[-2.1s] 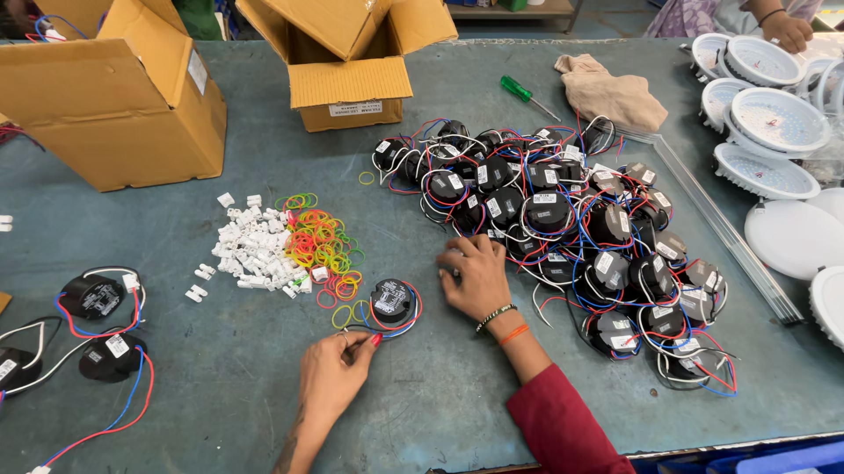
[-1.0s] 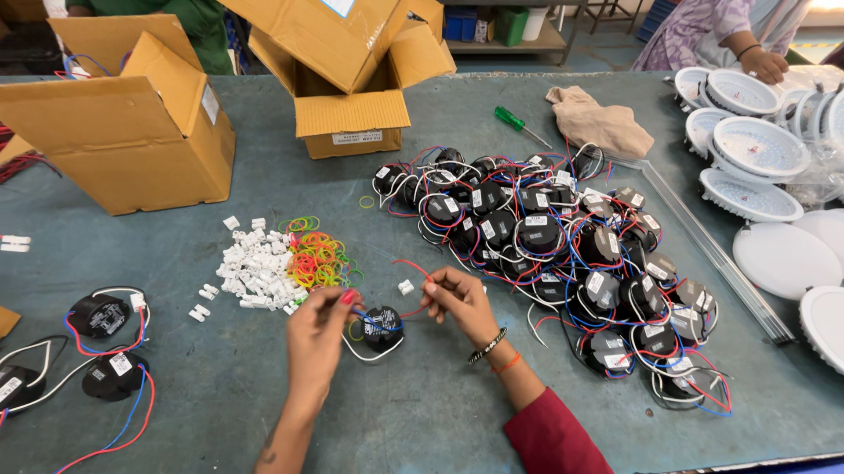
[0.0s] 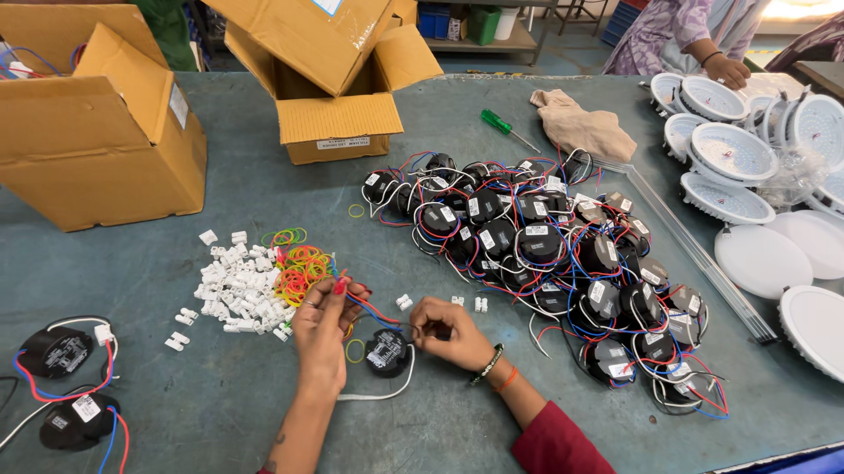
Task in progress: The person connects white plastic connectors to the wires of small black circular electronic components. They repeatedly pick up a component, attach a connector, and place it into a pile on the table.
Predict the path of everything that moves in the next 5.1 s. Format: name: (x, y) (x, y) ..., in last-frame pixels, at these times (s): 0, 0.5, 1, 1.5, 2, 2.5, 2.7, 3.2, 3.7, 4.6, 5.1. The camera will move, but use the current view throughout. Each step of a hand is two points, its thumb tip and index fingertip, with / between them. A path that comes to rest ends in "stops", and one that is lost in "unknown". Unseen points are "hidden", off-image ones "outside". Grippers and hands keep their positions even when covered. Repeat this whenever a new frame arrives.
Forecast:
black round driver with wires: (386, 353) (369, 368) (374, 373) (378, 372) (379, 375) (379, 375) (379, 375) (379, 375) hidden hidden (376, 372)
small white plastic connector: (404, 302) (404, 302) (412, 305) (421, 308) (426, 306) (427, 307) (428, 303) (424, 306) (421, 311) (419, 315) (371, 306)
left hand: (340, 286)/(345, 283) (334, 290)/(326, 268) (393, 321)/(406, 316) (396, 317)/(403, 312) (399, 315)/(401, 312) (402, 317)/(403, 313) (405, 319)/(406, 319) (371, 300)/(378, 296) (395, 313)/(395, 305) (404, 320)/(401, 322) (394, 385)/(383, 353)
right hand: (419, 340)/(417, 335) (422, 387)/(415, 396) (417, 325)/(413, 315) (423, 318)/(414, 299) (431, 311)/(423, 296) (429, 315)/(423, 288) (425, 315)/(422, 289) (430, 306)/(417, 295) (429, 311)/(416, 301) (419, 318)/(414, 311) (441, 293)/(433, 301)

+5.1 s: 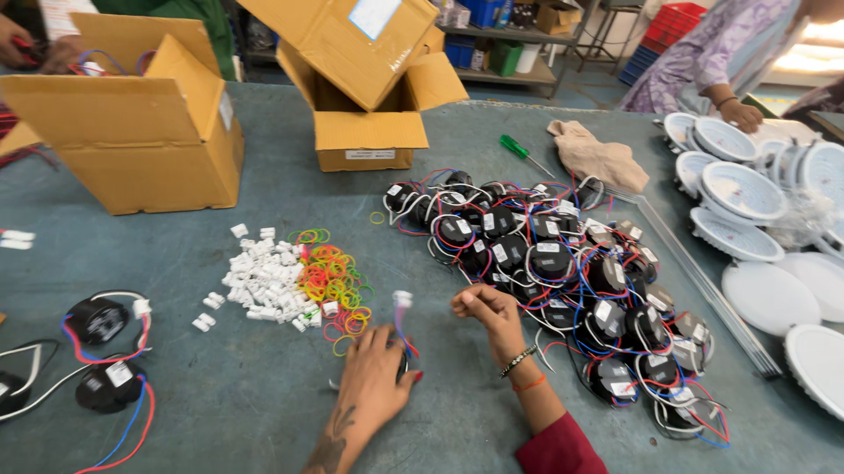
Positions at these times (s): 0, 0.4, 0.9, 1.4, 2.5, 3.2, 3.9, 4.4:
black round driver with wires: (397, 365) (282, 349) (99, 324) stops
black round driver with wires: (454, 232) (454, 232) (454, 232) (465, 227) (438, 335) (424, 410) (418, 405) (417, 404)
small white plastic connector: (402, 299) (304, 309) (119, 329) stops
left hand: (415, 377)/(407, 346) (264, 323)/(259, 308) (323, 296)/(323, 267) (471, 235)/(491, 217) (446, 359)/(441, 313) (451, 358)/(428, 334) (442, 332)/(447, 326) (440, 317)/(445, 309)
right hand: (467, 295)/(457, 302) (487, 297)/(487, 289) (470, 310)/(465, 304) (479, 308)/(471, 301) (466, 327)/(469, 333) (461, 345)/(463, 341) (452, 334)/(452, 334) (457, 320)/(454, 318)

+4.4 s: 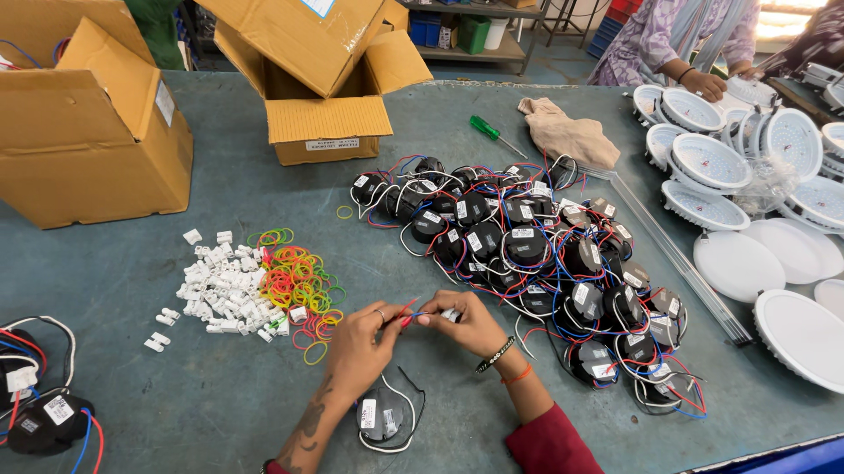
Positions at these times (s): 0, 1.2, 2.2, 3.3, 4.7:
small white plastic connector: (450, 315) (421, 306) (424, 301) stops
left hand: (402, 319)/(406, 310) (398, 312)/(394, 311) (384, 320)/(388, 297) (387, 313)/(396, 303) (408, 318)/(407, 308)
right hand: (421, 320)/(418, 318) (419, 317)/(414, 289) (414, 312)/(411, 286) (422, 306)/(414, 298) (552, 373)/(545, 371)

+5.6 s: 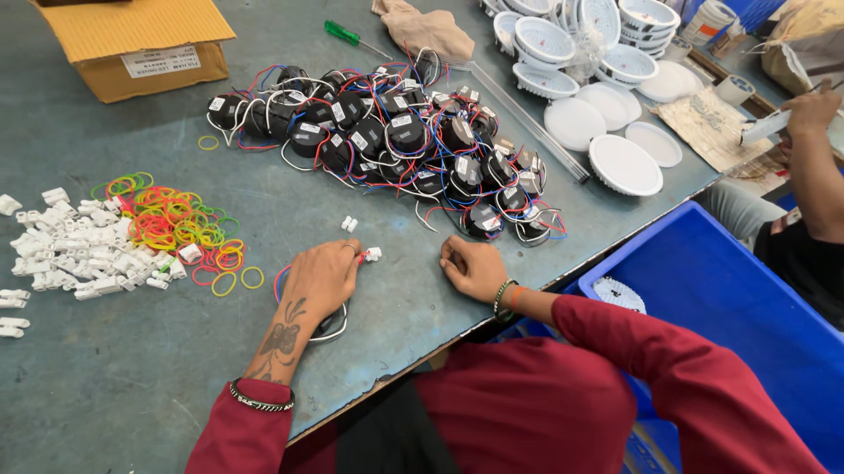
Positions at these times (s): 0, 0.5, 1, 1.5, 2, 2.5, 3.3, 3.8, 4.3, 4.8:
black round driver with wires: (327, 320) (327, 320) (327, 320) (327, 320) (311, 319) (318, 313) (252, 338) outside stops
black round driver with wires: (335, 154) (335, 154) (335, 154) (335, 154) (335, 154) (335, 154) (335, 154) (335, 154) (346, 160) (316, 203)
small white plastic connector: (373, 254) (372, 253) (372, 255) (372, 255) (368, 258) (359, 260) (301, 275) (147, 301) outside outside
small white plastic connector: (350, 224) (350, 224) (350, 224) (350, 224) (350, 224) (350, 224) (350, 224) (350, 224) (344, 242) (367, 219)
left hand: (356, 257)/(353, 254) (356, 257)/(356, 251) (443, 445)/(454, 437) (430, 440)/(433, 380) (315, 308)/(315, 286) (349, 320)/(333, 256) (277, 313)/(258, 314) (0, 315)/outside (344, 170)/(355, 132) (337, 211)/(301, 183)
right hand: (443, 262)/(448, 257) (443, 264)/(448, 258) (443, 262)/(447, 258) (448, 264)/(452, 261) (384, 266)/(383, 249) (356, 272)/(348, 261) (358, 257)/(346, 252) (356, 241)/(347, 220) (342, 248)/(338, 234) (364, 213)/(355, 205)

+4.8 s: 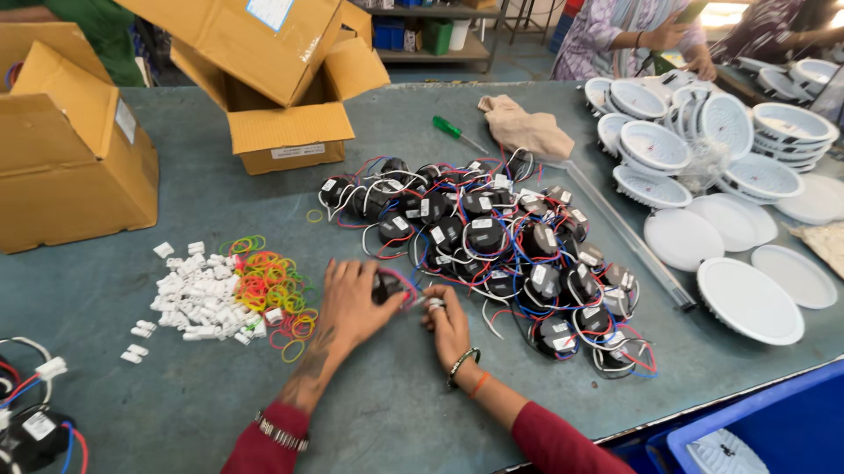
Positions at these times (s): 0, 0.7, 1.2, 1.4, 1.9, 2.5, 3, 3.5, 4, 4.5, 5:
black round driver with wires: (388, 287) (381, 347) (351, 350) (338, 351) (330, 355) (329, 362) (345, 347) (318, 371) (292, 395) (265, 419) (272, 418)
small white plastic connector: (434, 304) (443, 332) (448, 334) (431, 347) (438, 350) (435, 331) (437, 333) (418, 347) (401, 352) (424, 359) (406, 354)
left hand: (404, 300)/(377, 268) (402, 353)/(417, 322) (366, 337)/(377, 305) (389, 353)/(404, 314) (383, 363)/(394, 346) (358, 334)/(361, 317) (351, 341)/(356, 319) (361, 350)/(367, 322) (384, 371)/(390, 332) (364, 345)/(370, 342) (377, 355)/(385, 360)
right hand: (430, 304)/(423, 293) (423, 341)/(417, 340) (421, 343)/(428, 347) (406, 357)/(405, 354) (414, 364)/(417, 367) (419, 335)/(413, 335) (421, 343)/(418, 342) (404, 362)/(404, 357) (387, 360)/(381, 349) (414, 350)/(402, 349) (393, 361)/(393, 353)

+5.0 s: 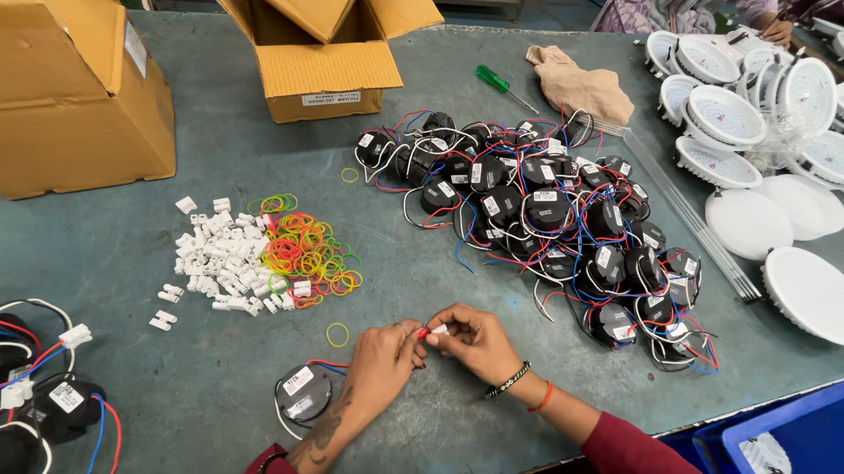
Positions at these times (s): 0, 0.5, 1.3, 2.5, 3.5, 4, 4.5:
left hand: (417, 333)/(424, 338) (414, 328)/(420, 325) (421, 330)/(419, 326) (415, 342)/(416, 332) (390, 329)/(417, 295) (408, 337)/(412, 323) (413, 346)/(410, 338)
right hand: (432, 340)/(431, 331) (448, 326)/(439, 310) (436, 343)/(435, 326) (435, 342)/(427, 333) (438, 331)/(428, 322) stops

